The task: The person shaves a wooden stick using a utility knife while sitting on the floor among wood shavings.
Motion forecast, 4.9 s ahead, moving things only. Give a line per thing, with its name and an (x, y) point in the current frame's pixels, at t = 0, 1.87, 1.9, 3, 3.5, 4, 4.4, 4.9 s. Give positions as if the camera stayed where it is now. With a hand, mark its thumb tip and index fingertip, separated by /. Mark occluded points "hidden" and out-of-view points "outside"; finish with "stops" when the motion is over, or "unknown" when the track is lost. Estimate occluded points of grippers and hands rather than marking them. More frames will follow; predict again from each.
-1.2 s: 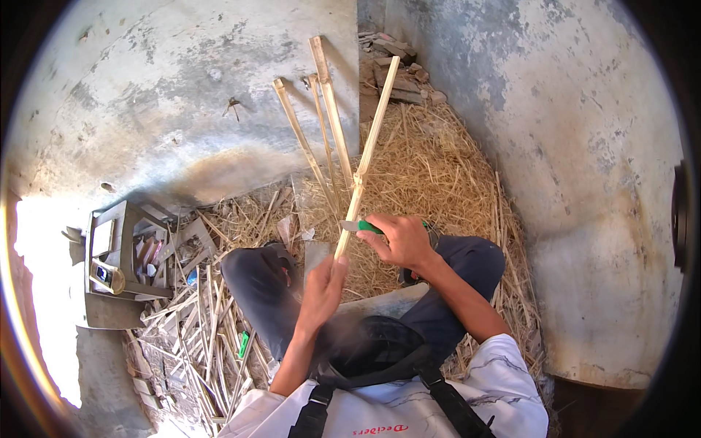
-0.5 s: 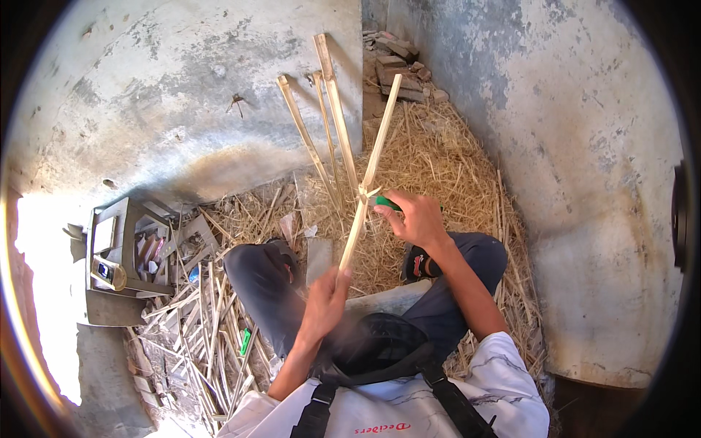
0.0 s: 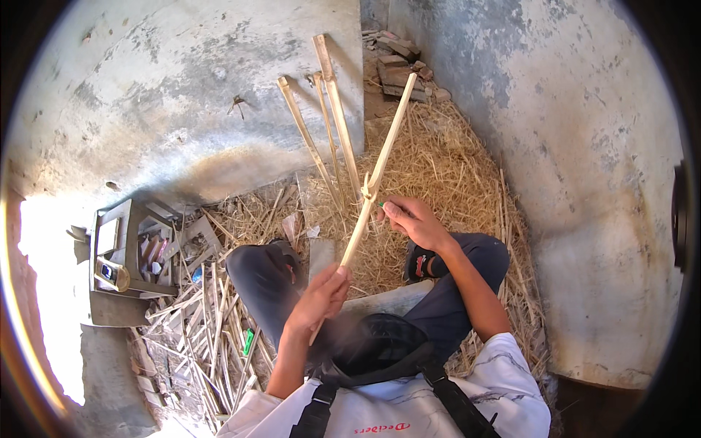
long wooden stick: (369, 197) (367, 195) (367, 194) (369, 190) (371, 194) (374, 180) (374, 184) (393, 197)
green utility knife: (386, 205) (390, 202) (389, 202) (385, 215) (394, 205) (385, 215) (387, 211) (415, 231)
left hand: (343, 266)/(347, 282) (354, 270)/(347, 280) (354, 270)/(347, 280) (348, 266)/(348, 272) (348, 271)/(349, 274) (352, 262)/(354, 253) (351, 265)/(350, 253) (350, 271)/(347, 260)
right hand: (385, 204)/(380, 221) (379, 206)/(384, 202) (380, 206)/(384, 202) (373, 221)/(381, 213) (382, 209)/(383, 210) (374, 225)/(382, 212) (376, 218)/(382, 206) (396, 223)/(396, 222)

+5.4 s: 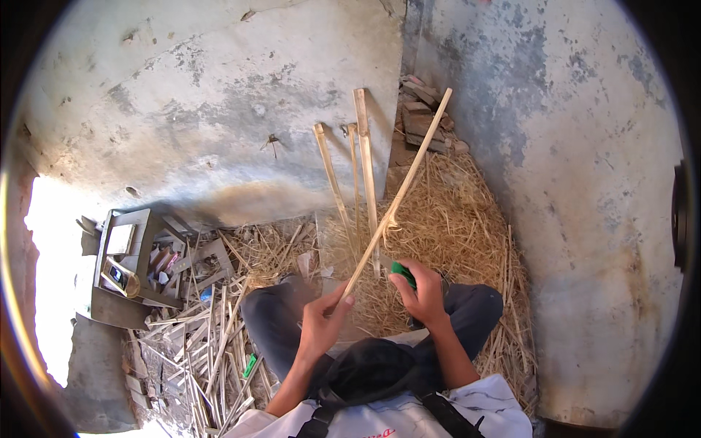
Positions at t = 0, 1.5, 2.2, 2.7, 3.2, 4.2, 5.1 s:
long wooden stick: (387, 221) (384, 232) (372, 238) (376, 249) (383, 246) (419, 237) (425, 235)
green utility knife: (402, 272) (385, 276) (377, 286) (393, 261) (400, 267) (419, 272) (423, 271)
left hand: (350, 298)/(346, 280) (355, 304)/(361, 300) (349, 306)/(358, 303) (354, 314)/(361, 316) (363, 314)/(368, 313) (401, 301)/(402, 300) (407, 300)/(409, 299)
right hand: (392, 274)/(397, 264) (375, 284)/(381, 269) (367, 293)/(373, 280) (385, 264)/(391, 259) (389, 269)/(389, 266) (411, 277)/(413, 269) (416, 275)/(418, 267)

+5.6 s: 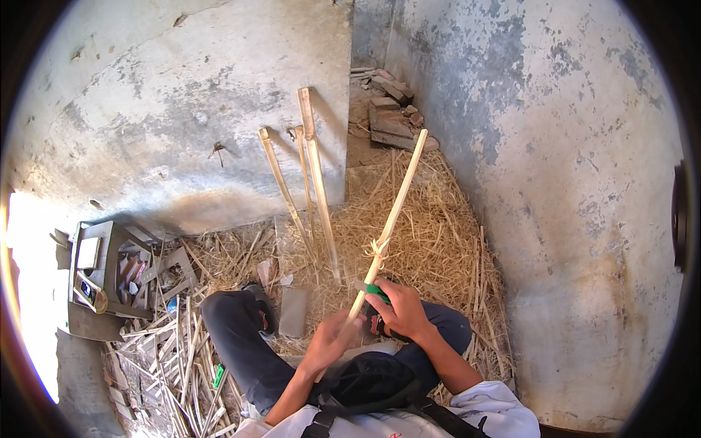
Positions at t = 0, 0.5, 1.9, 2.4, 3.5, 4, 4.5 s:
long wooden stick: (379, 251) (383, 251) (341, 294) (336, 290) (350, 279) (354, 301) (325, 279)
green utility knife: (376, 291) (379, 290) (358, 307) (352, 313) (362, 308) (376, 315) (384, 303)
left hand: (360, 321)/(363, 317) (362, 320)/(366, 318) (311, 358)/(323, 358) (310, 357)/(321, 359) (319, 347)/(316, 340) (303, 352)/(312, 353) (289, 345)/(299, 346)
right hand: (368, 297)/(372, 286) (372, 295)/(376, 286) (352, 315)/(348, 311) (340, 320)/(349, 307) (355, 304)/(358, 289) (356, 316)/(354, 317) (359, 309)/(358, 307)

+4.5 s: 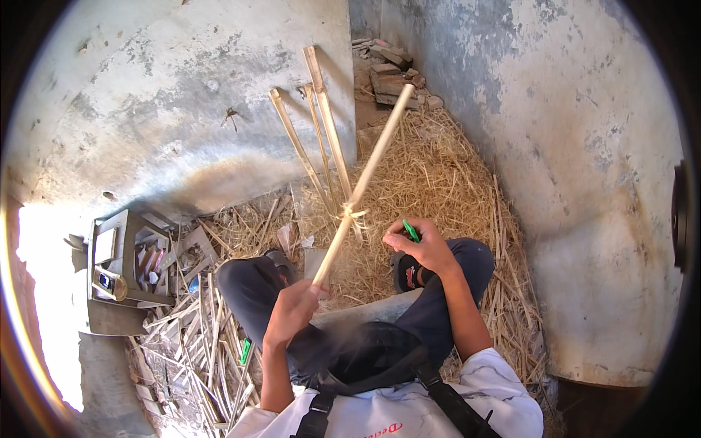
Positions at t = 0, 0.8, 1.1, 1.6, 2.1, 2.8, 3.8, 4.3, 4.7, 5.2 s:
long wooden stick: (348, 215) (360, 190) (378, 187) (384, 159) (358, 135) (372, 144) (377, 154) (378, 183) (379, 179) (377, 168)
green utility knife: (411, 230) (397, 216) (404, 210) (389, 215) (356, 258) (374, 230) (362, 244) (393, 206) (388, 214) (363, 245)
left hand: (317, 287)/(328, 291) (343, 286)/(351, 268) (352, 290)/(354, 272) (345, 281)/(352, 288) (352, 271)/(342, 273) (340, 272)/(337, 268) (337, 278)/(334, 273) (333, 298)/(330, 295) (327, 300)/(327, 301) (334, 293)/(329, 289)
right hand: (386, 238)/(385, 238) (367, 224)/(369, 211) (372, 216)/(374, 211) (381, 220)/(378, 214) (348, 267)/(348, 248) (361, 241)/(367, 225) (355, 249)/(361, 235) (382, 207)/(388, 201) (380, 217)/(378, 217) (355, 253)/(362, 241)

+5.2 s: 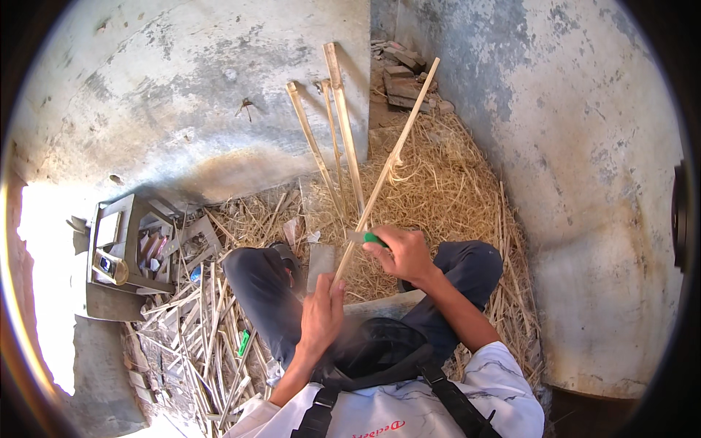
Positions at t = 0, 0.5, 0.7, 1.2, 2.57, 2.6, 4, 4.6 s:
long wooden stick: (391, 164) (392, 181) (395, 183) (385, 188) (372, 183) (369, 181) (378, 195) (375, 206)
green utility knife: (373, 239) (406, 204) (412, 207) (403, 213) (369, 253) (368, 256) (387, 231) (394, 218)
left hand: (342, 285)/(337, 281) (338, 299)/(334, 298) (344, 301)/(340, 294) (353, 268)/(355, 261) (360, 267)/(355, 272) (360, 267)/(355, 272) (350, 278)/(350, 294) (353, 284)/(346, 295)
right hand: (366, 246)/(373, 235) (395, 205)/(400, 202) (396, 205)/(398, 203) (392, 217)/(389, 208) (359, 263)/(365, 250) (358, 264)/(364, 251) (378, 235)/(379, 232) (382, 223)/(388, 217)

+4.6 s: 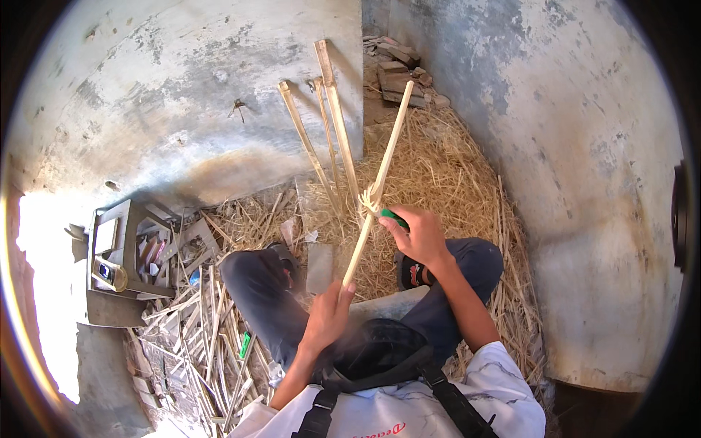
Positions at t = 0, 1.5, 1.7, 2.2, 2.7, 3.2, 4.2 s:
long wooden stick: (372, 205) (359, 191) (364, 189) (363, 193) (377, 202) (370, 200) (362, 204)
green utility knife: (392, 217) (374, 241) (369, 255) (374, 240) (393, 225) (383, 233) (420, 215)
left hand: (352, 284)/(345, 295) (350, 273)/(351, 280) (352, 270)/(353, 280) (349, 275)/(345, 280) (352, 285)/(356, 296) (348, 279)/(351, 292) (341, 278)/(340, 282)
right hand: (380, 222)/(386, 216) (364, 251)/(369, 236) (359, 263)/(363, 247) (364, 248)/(368, 234) (384, 227)/(378, 227) (372, 240)/(378, 229) (419, 205)/(404, 213)

